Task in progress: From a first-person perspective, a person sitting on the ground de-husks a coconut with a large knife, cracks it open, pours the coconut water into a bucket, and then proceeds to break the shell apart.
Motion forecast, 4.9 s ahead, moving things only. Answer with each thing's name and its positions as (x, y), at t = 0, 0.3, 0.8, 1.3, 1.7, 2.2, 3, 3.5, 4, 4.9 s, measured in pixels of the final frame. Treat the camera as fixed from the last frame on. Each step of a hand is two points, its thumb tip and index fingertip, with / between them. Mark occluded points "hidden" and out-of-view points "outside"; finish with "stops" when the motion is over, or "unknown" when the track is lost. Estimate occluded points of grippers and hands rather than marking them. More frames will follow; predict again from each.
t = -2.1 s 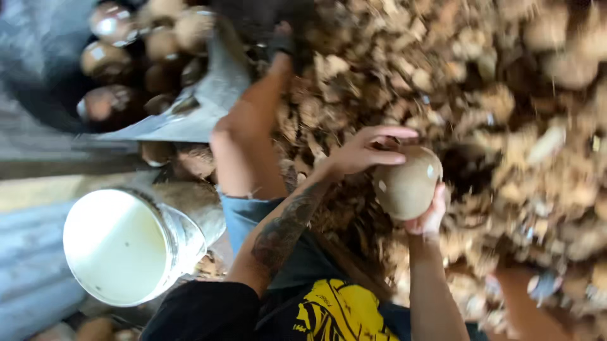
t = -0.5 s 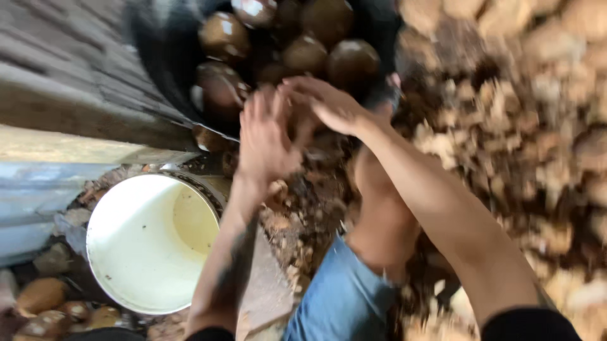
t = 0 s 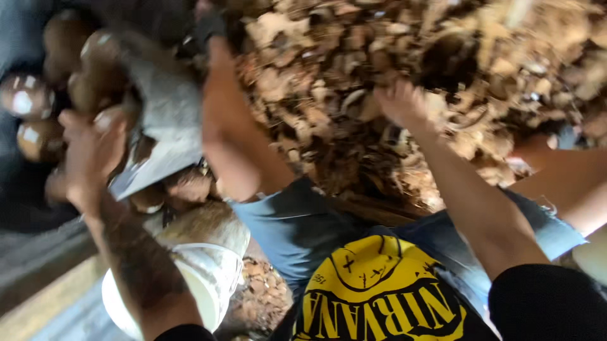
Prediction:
smooth shelled coconut with white patches: (110, 140) (108, 147) (101, 153) stops
curved machete with black handle: hidden (406, 92) (508, 67) outside outside outside outside (592, 178) (481, 179) (472, 116)
hairy brown coconut: hidden hidden hidden hidden hidden hidden (497, 78) (385, 108) (364, 119) (391, 138)
left hand: (125, 124)/(125, 115) (128, 123)/(91, 133) (392, 47)/(380, 60) (507, 79)/(493, 85) (459, 104)/(457, 84) (528, 90)/(519, 104) (493, 57)/(489, 60) (387, 114)/(374, 97) (370, 125)/(351, 100) (379, 140)/(378, 103)
right hand: (377, 93)/(389, 105) (383, 129)/(403, 114) (500, 99)/(497, 84) outside outside outside outside (463, 180)/(464, 169) (413, 189)/(416, 197) (413, 166)/(417, 171)

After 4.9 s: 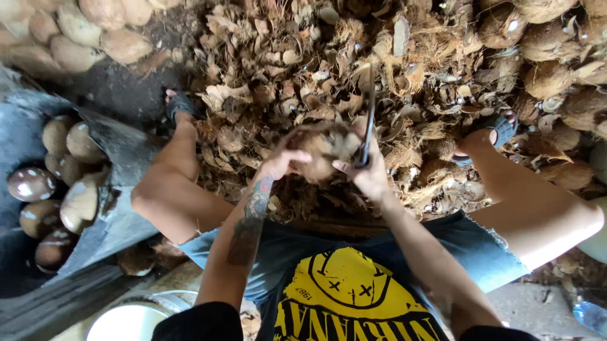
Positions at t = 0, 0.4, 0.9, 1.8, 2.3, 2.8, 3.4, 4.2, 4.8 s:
curved machete with black handle: (369, 121) (358, 115) (397, 45) outside outside (379, 139) (326, 175) (329, 175) (327, 171)
hairy brown coconut: (321, 153) (318, 174) (331, 153) (296, 149) (303, 148) (278, 138) (296, 154) (298, 147) (299, 148)
tuft of coconut husk fiber: hidden hidden (350, 117) (415, 13) (393, 46) (387, 40) (387, 40) hidden hidden
left hand: (315, 158)/(311, 130) (338, 207)/(347, 172) (323, 162)/(340, 126) (280, 146)/(300, 133) (292, 144)/(306, 135) (276, 142)/(246, 123) (280, 139)/(292, 136) (288, 139)/(284, 134) (282, 134)/(291, 127)
right hand: (338, 171)/(343, 175) (333, 175)/(339, 161) (348, 112)/(362, 90) outside (405, 5)/outside (357, 176)/(361, 176) (343, 217)/(343, 218) (338, 236)/(340, 243) (338, 221)/(340, 214)

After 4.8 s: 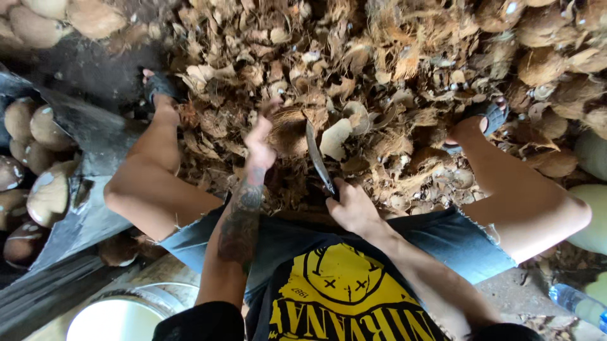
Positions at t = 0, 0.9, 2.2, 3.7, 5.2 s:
curved machete with black handle: (316, 156) (326, 168) (345, 199) (357, 131) (144, 131)
hairy brown coconut: (286, 132) (290, 135) (293, 132) (269, 98) (47, 225)
left hand: (269, 116)/(279, 110) (262, 121)/(273, 124) (289, 133)/(271, 112) (233, 122)/(256, 100) (22, 258)/(4, 216)
right hand: (327, 209)/(329, 201) (333, 218)/(331, 220) (337, 223)/(340, 220) (342, 182)/(340, 188) (197, 204)/(204, 198)

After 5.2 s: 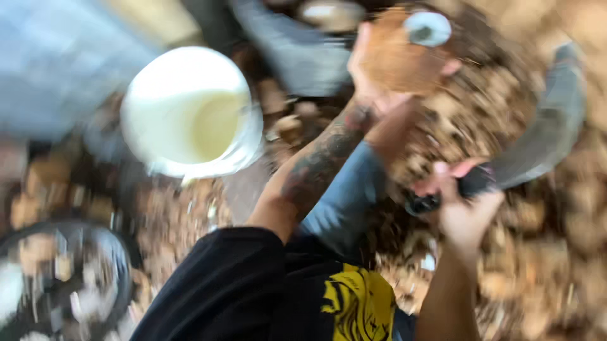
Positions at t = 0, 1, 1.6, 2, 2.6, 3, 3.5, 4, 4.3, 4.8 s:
curved machete with black handle: (541, 142) (247, 133) (245, 133) (244, 134) (422, 105) (506, 284) outside outside (438, 263) (433, 263)
hairy brown coconut: (406, 52) (179, 110) (182, 110) (185, 113) outside (495, 190) (445, 220) (437, 212) (438, 214) (434, 216)
left hand: (366, 32)/(426, 25) (202, 101)/(194, 86) (208, 103)/(190, 84) (213, 111)/(190, 98) outside (510, 162)/(513, 176) (468, 213)/(455, 216) (459, 203)/(442, 206) (456, 198)/(445, 202) (450, 204)/(447, 206)
right hand: (440, 174)/(454, 182) (263, 179)/(268, 176) (261, 179)/(266, 178) (261, 179)/(267, 181) (371, 174)/(380, 171) (441, 272)/(446, 281) (423, 292)/(430, 284) (441, 299)/(461, 300) (405, 280)/(396, 284) (402, 280)/(393, 283)

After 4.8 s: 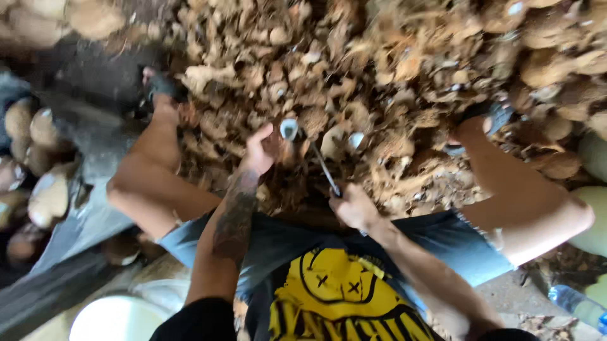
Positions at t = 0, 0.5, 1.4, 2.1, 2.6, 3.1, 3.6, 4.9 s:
curved machete with black handle: (323, 167) (417, 232) (511, 291) (407, 236) (457, 257) (425, 185) (358, 176) (345, 171)
left hand: (272, 125)/(279, 123) (267, 118)/(277, 119) (273, 129)/(288, 128) (263, 114)/(267, 121) (264, 119)/(274, 122) (267, 124)/(279, 126) (264, 124)/(273, 124) (271, 124)/(276, 123)
right hand: (331, 207)/(333, 214) (332, 209)/(334, 211) (364, 263)/(369, 270) (332, 213)/(333, 201) (337, 220)/(335, 215) (344, 216)/(345, 217) (338, 200)/(336, 200) (325, 204)/(330, 204)

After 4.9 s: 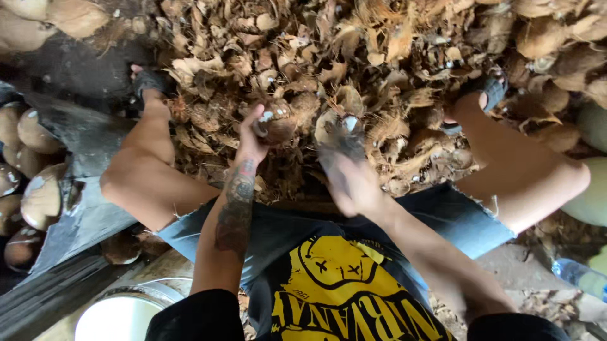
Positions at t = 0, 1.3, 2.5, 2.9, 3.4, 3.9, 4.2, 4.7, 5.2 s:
curved machete with black handle: (340, 152) (325, 157) (308, 137) (447, 216) (433, 184) (354, 96) (305, 138) (341, 151) (468, 251)
hairy brown coconut: (276, 123) (273, 137) (279, 121) (277, 131) (272, 125) (271, 118) (279, 118) (280, 117) (276, 122)
left hand: (262, 107)/(268, 107) (259, 113)/(271, 115) (267, 106)/(271, 107) (264, 109)/(276, 117) (262, 103)/(265, 110) (251, 99)/(271, 100) (271, 95)/(271, 104) (259, 102)/(266, 110) (263, 103)/(269, 107)
right hand: (321, 186)/(327, 186) (333, 195)/(332, 191) (324, 183)/(326, 179) (333, 177)/(330, 173) (338, 193)/(339, 187) (338, 181)/(339, 184) (317, 187)/(322, 172) (323, 176)/(328, 177) (332, 190)/(337, 178)

